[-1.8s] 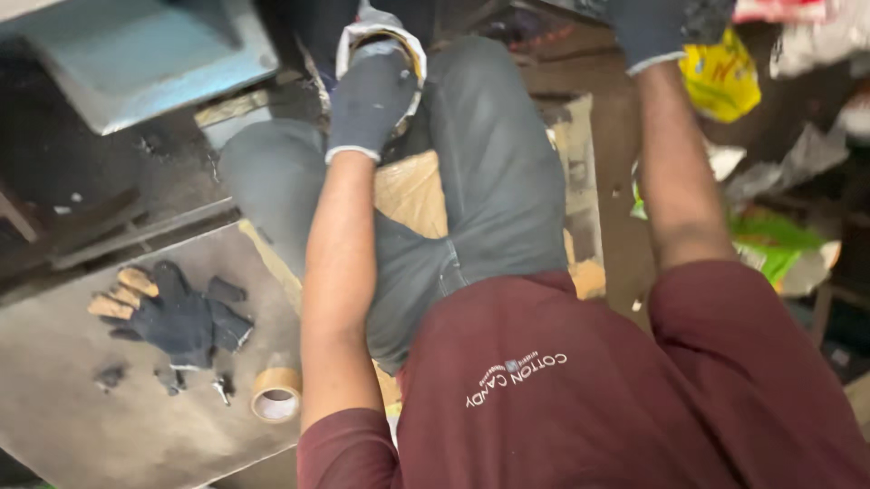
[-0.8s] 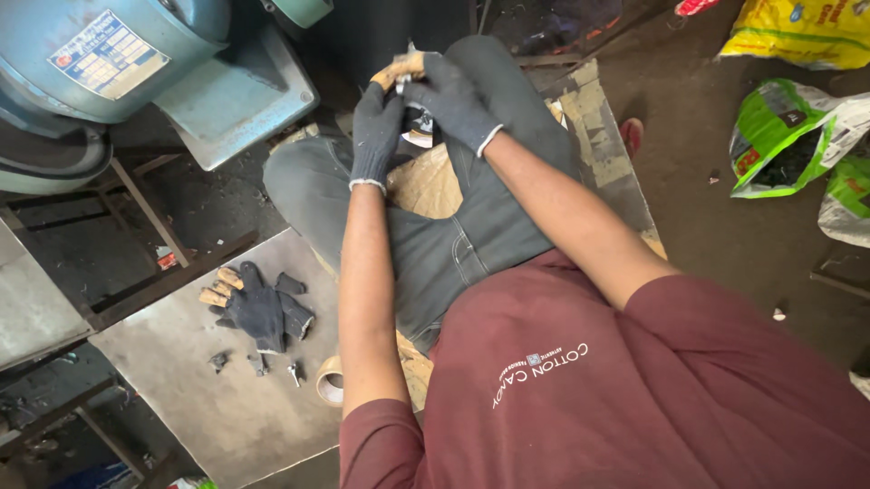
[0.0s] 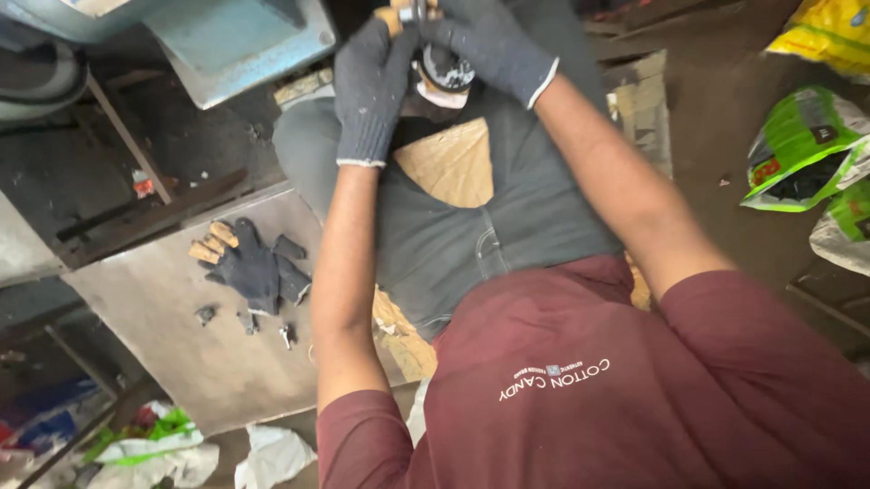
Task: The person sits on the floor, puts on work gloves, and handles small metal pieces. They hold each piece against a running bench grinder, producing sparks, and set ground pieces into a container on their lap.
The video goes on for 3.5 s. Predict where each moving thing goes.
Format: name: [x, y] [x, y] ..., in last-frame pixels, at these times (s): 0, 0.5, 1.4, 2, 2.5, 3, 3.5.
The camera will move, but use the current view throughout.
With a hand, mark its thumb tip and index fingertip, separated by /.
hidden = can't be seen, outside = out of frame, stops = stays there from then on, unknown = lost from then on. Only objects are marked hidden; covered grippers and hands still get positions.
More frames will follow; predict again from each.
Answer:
small metal piece: [416, 12] outside outside [392, 7] [395, 2] outside outside
left hand: [410, 36]/[407, 37] outside/[391, 15] [388, 1]/[385, 12] [389, 2]/outside [384, 5]/[382, 11] outside outside
right hand: [426, 32]/[420, 21] outside outside [399, 7]/outside outside outside unknown

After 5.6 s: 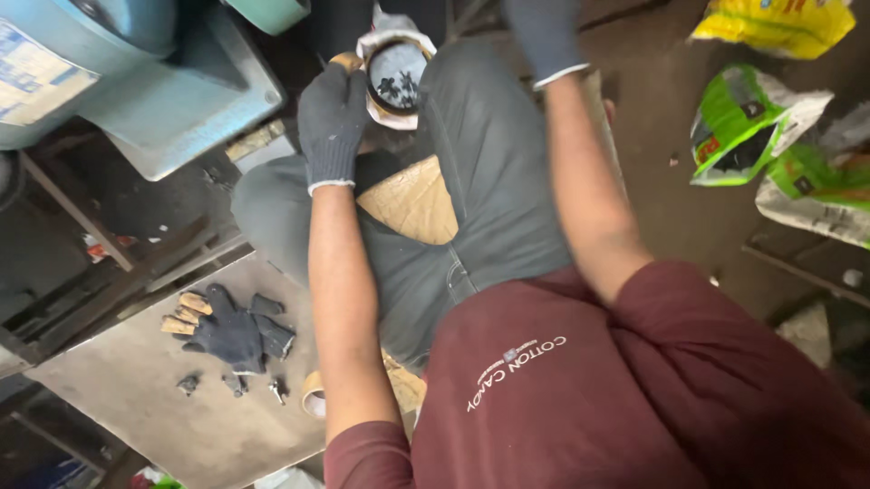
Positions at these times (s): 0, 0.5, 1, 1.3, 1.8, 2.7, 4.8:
small metal piece: hidden hidden outside [372, 75] [332, 49] [318, 38] [343, 48]
left hand: [362, 70]/[355, 67] [393, 96]/[383, 94] [407, 92]/[409, 72] [379, 98]/[380, 100] [337, 77]/[338, 77] [322, 57]/[317, 64] [316, 49]/[319, 40]

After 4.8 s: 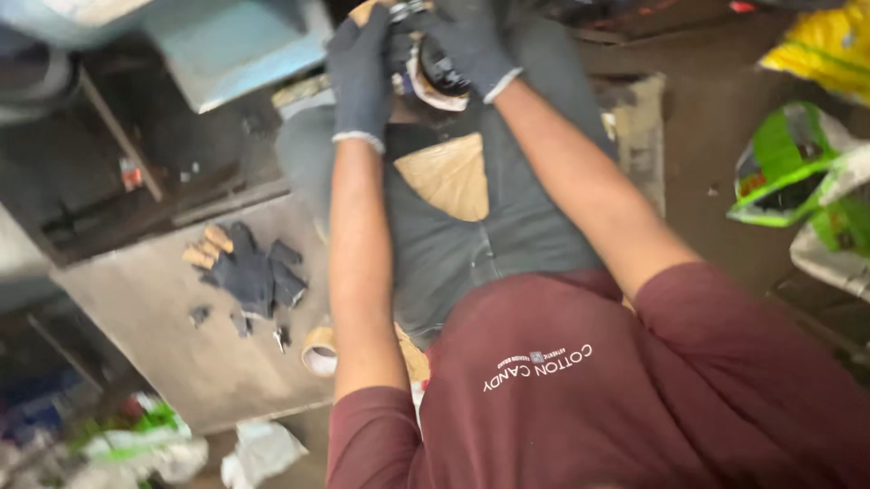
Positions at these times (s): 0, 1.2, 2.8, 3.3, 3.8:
small metal piece: [406, 9] outside hidden hidden hidden
small metal piece: hidden hidden hidden [417, 76] [435, 50]
left hand: [380, 6]/outside outside/[402, 13] [449, 83]/[442, 72] [426, 81]/[429, 62] [443, 75]/[449, 53]
right hand: [411, 8]/outside outside unknown

